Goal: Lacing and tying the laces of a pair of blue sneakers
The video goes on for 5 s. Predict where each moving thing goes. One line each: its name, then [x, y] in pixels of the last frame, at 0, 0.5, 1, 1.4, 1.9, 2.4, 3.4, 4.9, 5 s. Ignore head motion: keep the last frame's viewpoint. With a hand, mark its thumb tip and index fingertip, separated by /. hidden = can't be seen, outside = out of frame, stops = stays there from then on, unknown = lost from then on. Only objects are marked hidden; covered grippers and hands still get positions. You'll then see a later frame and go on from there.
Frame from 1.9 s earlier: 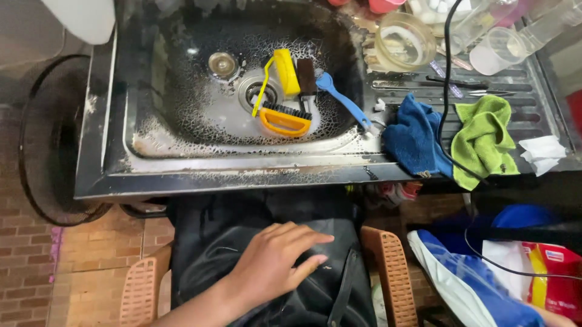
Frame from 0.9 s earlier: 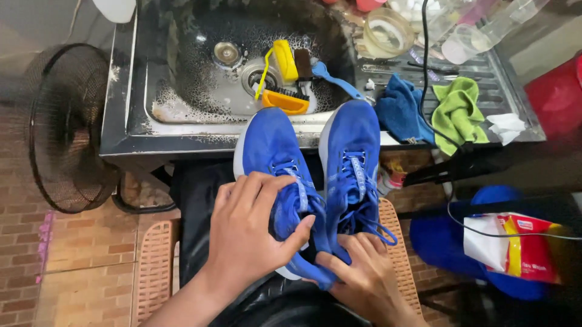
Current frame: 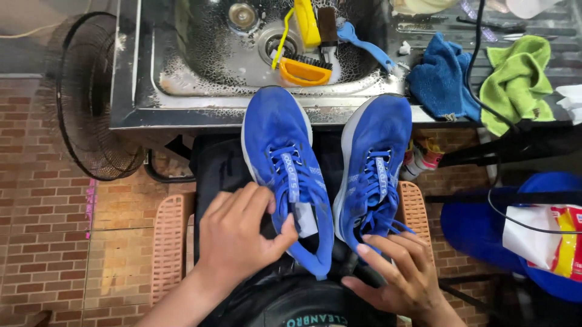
blue sneaker with white sole: [286, 177] hidden hidden outside outside outside outside stops
blue sneaker with white sole: [373, 173] [410, 177] [410, 177] [384, 185] [377, 185] [333, 173] [334, 182] stops
left hand: [288, 211]/[267, 218] [297, 218]/[287, 211] [403, 249]/[389, 219] [372, 223]/[355, 202] [350, 220]/[336, 212] [294, 205]/[280, 189] [303, 220]/[298, 210] [314, 227]/[303, 223] [311, 232]/[299, 227]
right hand: [342, 278]/[362, 249] [327, 278]/[382, 257] [442, 242]/[513, 220] [573, 236]/outside outside outside [381, 213]/[389, 211] [340, 224]/[360, 197] [333, 218]/[350, 201]

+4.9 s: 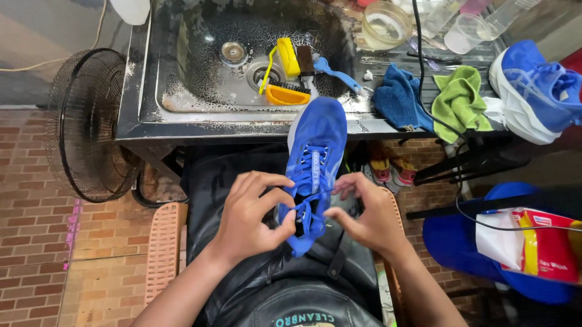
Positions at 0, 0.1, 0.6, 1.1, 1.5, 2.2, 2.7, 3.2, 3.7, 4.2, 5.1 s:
blue sneaker with white sole: [314, 168] [312, 170] [286, 169] [283, 169] [283, 169] [279, 170] [279, 169] [281, 165] [280, 169] [283, 172] [290, 174]
left hand: [299, 209]/[290, 207] [297, 213]/[287, 211] [289, 204]/[282, 207] [286, 221]/[272, 211] [291, 210]/[283, 203] [288, 210]/[285, 208] [286, 214]/[284, 214] [297, 213]/[294, 200] [291, 216]/[287, 215] [296, 213]/[287, 218] [298, 214]/[289, 213]
right hand: [322, 210]/[337, 187] [315, 206]/[329, 191] [307, 208]/[316, 188] [296, 194]/[298, 192] [308, 202]/[309, 203] [295, 230]/[306, 215] [293, 215]/[295, 207] [307, 207]/[303, 209] [301, 214]/[310, 215] [305, 209]/[307, 205] [313, 206]/[313, 205]

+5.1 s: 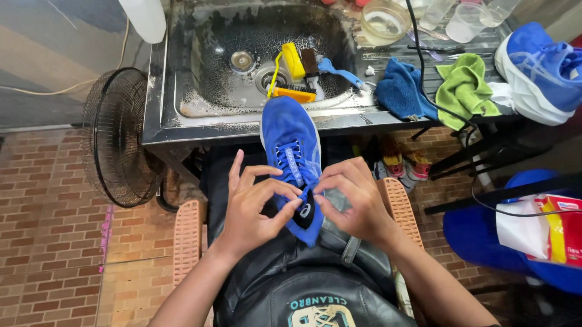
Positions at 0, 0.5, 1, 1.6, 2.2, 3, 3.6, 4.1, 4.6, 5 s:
left hand: [302, 200]/[294, 200] [302, 197]/[295, 193] [300, 193]/[295, 192] [300, 199]/[296, 196] [300, 196]/[307, 194] [301, 199]/[289, 196] [295, 195]/[293, 194] [304, 202]/[300, 198] [300, 198]/[291, 202] [301, 199]/[293, 203]
right hand: [315, 192]/[316, 191] [309, 193]/[312, 192] [312, 189]/[310, 185] [305, 199]/[307, 197] [310, 198]/[313, 198] [304, 201]/[312, 191] [311, 194]/[308, 186] [311, 200]/[312, 193] [307, 197]/[304, 196] [304, 201]/[308, 197]

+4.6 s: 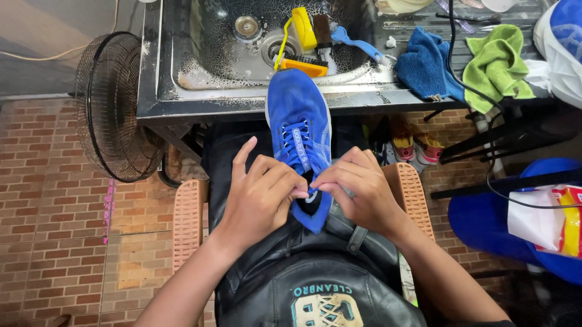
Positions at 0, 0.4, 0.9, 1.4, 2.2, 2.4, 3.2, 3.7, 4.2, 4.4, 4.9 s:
left hand: [309, 186]/[300, 190] [311, 186]/[302, 190] [310, 185]/[300, 187] [310, 186]/[301, 186] [311, 187]/[303, 187] [313, 186]/[304, 186] [307, 187]/[300, 180] [298, 176]/[292, 175] [306, 185]/[304, 173] [310, 189]/[309, 172] [290, 158]/[288, 167]
right hand: [318, 185]/[314, 183] [314, 189]/[318, 184] [311, 187]/[313, 184] [314, 184]/[317, 185] [316, 189]/[323, 192] [317, 188]/[322, 191] [312, 189]/[317, 180] [309, 182]/[313, 167] [325, 174]/[330, 178] [326, 172]/[330, 175] [320, 183]/[320, 187]

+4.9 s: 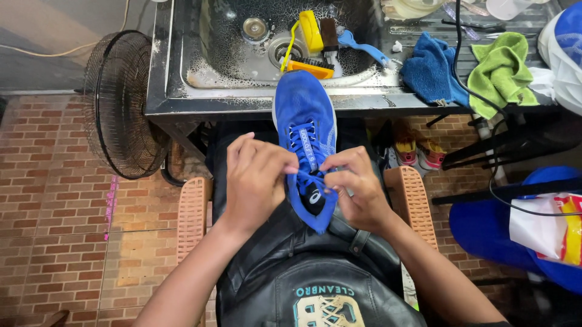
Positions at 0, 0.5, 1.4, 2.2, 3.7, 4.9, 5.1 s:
blue sneaker with white sole: [306, 148] [307, 146] [311, 152] [310, 152] [324, 142] stops
left hand: [298, 157]/[296, 166] [261, 140]/[264, 148] [305, 196]/[300, 172] [299, 269]/[289, 255] [306, 175]/[300, 166] [295, 181]/[288, 165] [292, 165]/[284, 167]
right hand: [327, 183]/[327, 187] [323, 182]/[322, 182] [345, 190]/[330, 173] [383, 198]/[366, 229] [338, 166]/[342, 158] [365, 162]/[355, 149] [360, 164]/[363, 161]

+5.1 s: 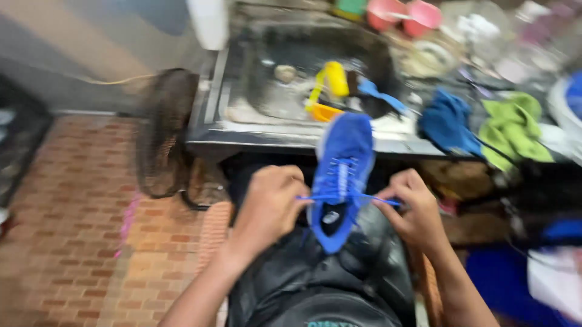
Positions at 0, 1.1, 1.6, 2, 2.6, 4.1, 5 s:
left hand: [315, 196]/[307, 197] [299, 198]/[292, 196] [300, 194]/[301, 195] [280, 199]/[281, 177] [319, 206]/[322, 188] [338, 199]/[332, 183] [321, 195]/[315, 192]
right hand: [375, 201]/[378, 198] [452, 188]/[460, 185] [359, 206]/[372, 212] [358, 209]/[371, 213] [367, 203]/[376, 209] [368, 187]/[367, 191] [366, 190]/[363, 190]

